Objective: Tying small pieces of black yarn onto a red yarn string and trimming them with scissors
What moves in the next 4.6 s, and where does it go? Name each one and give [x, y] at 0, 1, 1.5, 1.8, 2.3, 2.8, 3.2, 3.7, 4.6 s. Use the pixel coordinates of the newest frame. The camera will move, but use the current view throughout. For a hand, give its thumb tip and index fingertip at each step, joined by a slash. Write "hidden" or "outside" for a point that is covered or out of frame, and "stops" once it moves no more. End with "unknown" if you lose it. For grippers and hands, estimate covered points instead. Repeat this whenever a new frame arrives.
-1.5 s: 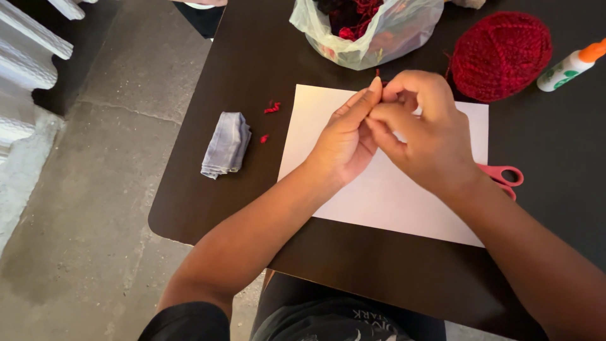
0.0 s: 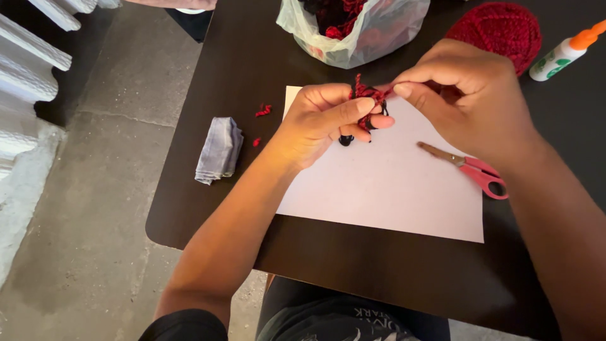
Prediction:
red and black yarn bundle: [367, 99] [361, 111] [366, 112] [363, 107] [365, 111] [370, 108] [385, 117] [387, 128] [382, 119]
pink-handled scissors: [468, 166] [472, 168] [425, 167] [434, 161] [432, 145] [452, 172] [447, 172] stops
left hand: [368, 104]/[378, 108] [365, 120]/[371, 125] [369, 122]/[375, 126] [367, 116]/[375, 120] [368, 121]/[373, 126] [377, 118]/[344, 136] [389, 124]/[394, 134] [390, 135]/[395, 145] [387, 133]/[401, 130]
right hand: [395, 85]/[392, 85] [505, 188]/[507, 173] [471, 193]/[410, 228] [487, 193]/[409, 223] [446, 190]/[434, 207] [485, 194]/[501, 193] [436, 126]/[433, 116] [399, 136]/[396, 106] [422, 126]/[408, 80]

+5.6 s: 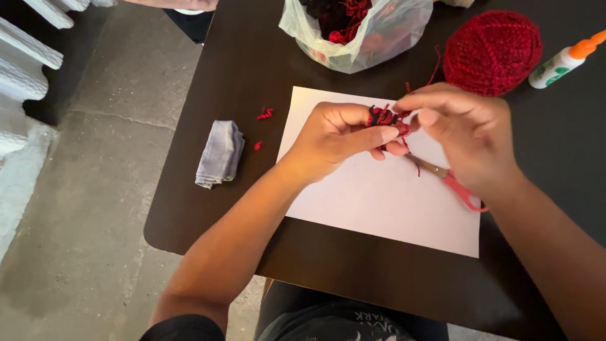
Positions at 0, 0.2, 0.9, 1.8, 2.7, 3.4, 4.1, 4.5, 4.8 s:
red and black yarn bundle: [387, 121] [385, 118] [374, 105] [375, 113] [373, 114] stops
left hand: [393, 132]/[398, 138] [390, 129]/[397, 134] [386, 116]/[389, 116] [384, 117]/[391, 120] [385, 122]/[376, 132] [387, 118]/[380, 133] [384, 118]/[384, 131] stops
right hand: [422, 113]/[403, 105] [397, 125]/[404, 110] [405, 117]/[403, 116] [396, 123]/[406, 89] [411, 110]/[409, 109] [412, 114]/[399, 128] [404, 119]/[392, 127] [395, 120]/[395, 119] [404, 124]/[397, 129]

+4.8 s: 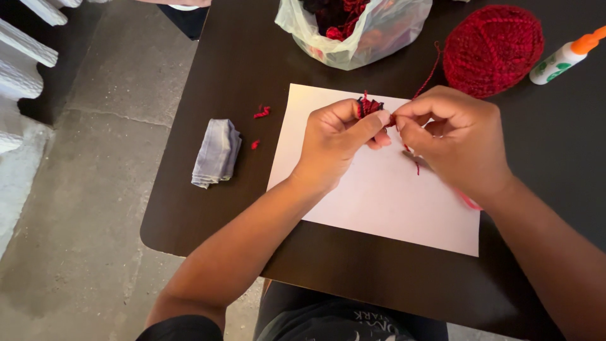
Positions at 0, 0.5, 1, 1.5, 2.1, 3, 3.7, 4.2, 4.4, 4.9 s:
red and black yarn bundle: [370, 111] [372, 117] [370, 124] [386, 120] [379, 118] [387, 122] [383, 118] [394, 130] [395, 129] [384, 130]
left hand: [385, 116]/[383, 124] [382, 114]/[387, 120] [384, 119]/[378, 132] [390, 127]/[384, 132] [387, 127]/[384, 135] [378, 118]/[391, 123] [379, 125]/[396, 112] [384, 146]/[410, 128] [387, 140]/[410, 130] [375, 131]/[380, 135]
right hand: [404, 121]/[397, 127] [408, 114]/[400, 117] [401, 128]/[404, 132] [406, 132]/[409, 135] [392, 124]/[394, 140] [445, 81]/[435, 109] [411, 112]/[404, 105] [401, 135]/[411, 133] [404, 137]/[409, 133] [412, 129]/[400, 138]

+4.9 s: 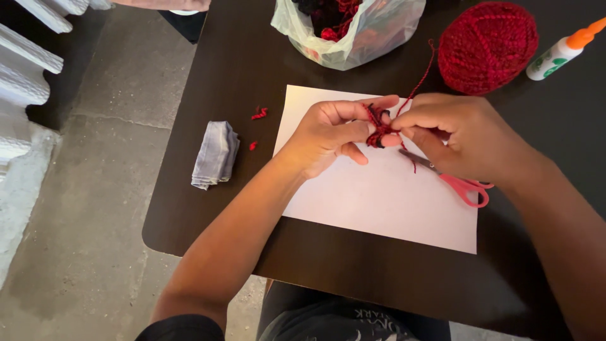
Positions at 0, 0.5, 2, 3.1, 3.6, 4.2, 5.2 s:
red and black yarn bundle: [380, 128] [380, 134] [391, 124] [391, 102] [397, 101] [389, 99] [379, 99]
left hand: [371, 129]/[376, 133] [372, 137]/[381, 145] [378, 131]/[365, 125] [379, 116]/[379, 110] [380, 115]/[387, 105] [379, 111]/[378, 111] [373, 109]/[372, 100]
right hand: [407, 126]/[395, 136] [392, 146]/[394, 155] [393, 125]/[389, 125] [394, 117]/[394, 116] [398, 114]/[400, 118] [396, 116]/[395, 116] [386, 120]/[380, 119]

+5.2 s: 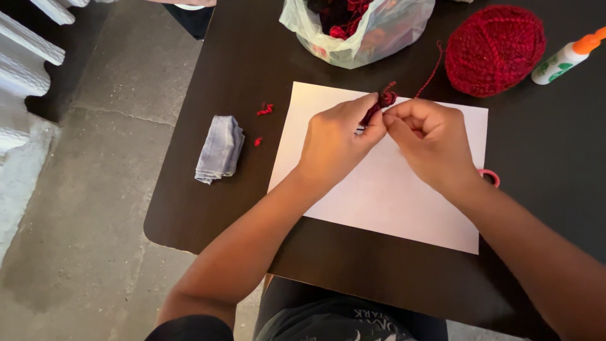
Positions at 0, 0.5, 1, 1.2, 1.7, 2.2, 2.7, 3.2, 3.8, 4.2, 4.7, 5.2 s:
red and black yarn bundle: [384, 100] [400, 100] [396, 101] [391, 103] [393, 105] [397, 104] [401, 104] [389, 99] [392, 102] [375, 95] [383, 94] [367, 83]
left hand: [378, 110]/[377, 101] [380, 116]/[394, 99] [400, 127]/[393, 103] [386, 117]/[388, 110] [388, 118]/[381, 112] [386, 120]/[386, 115] [384, 131]/[388, 127] [379, 104]/[385, 108] [384, 104]/[389, 105] [375, 102]/[380, 111] [382, 98]/[382, 111] [365, 89]/[371, 98]
right hand: [390, 121]/[384, 120] [407, 126]/[389, 120] [396, 123]/[389, 124] [396, 125]/[387, 127] [399, 119]/[405, 115] [410, 110]/[403, 116] [425, 108]/[417, 127] [394, 117]/[410, 123] [399, 111]/[394, 115] [390, 116]/[384, 126] [398, 112]/[392, 132] [390, 141]/[385, 133]

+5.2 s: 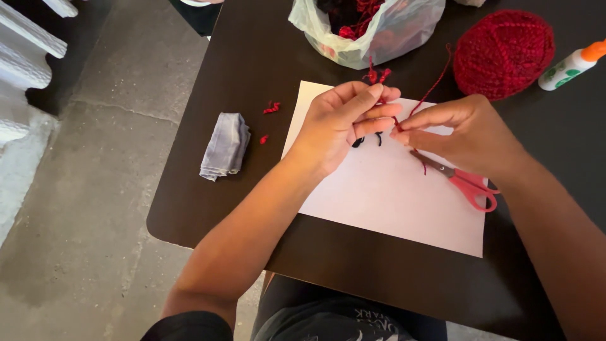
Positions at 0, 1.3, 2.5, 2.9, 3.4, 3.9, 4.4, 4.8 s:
red and black yarn bundle: [378, 83] [385, 93] [404, 103] [400, 132] [403, 119] [401, 109] [396, 114] [376, 97]
left hand: [377, 89]/[382, 99] [389, 101]/[382, 115] [394, 99]/[371, 126] [392, 128]/[388, 140] [395, 114]/[386, 127] [391, 102]/[380, 121] [392, 123]/[400, 124] [369, 109]/[368, 105]
right hand: [399, 142]/[394, 133] [410, 134]/[408, 131] [400, 127]/[409, 130] [406, 136]/[408, 139] [407, 125]/[418, 130] [403, 112]/[421, 125] [402, 119]/[403, 125] [399, 124]/[388, 124]

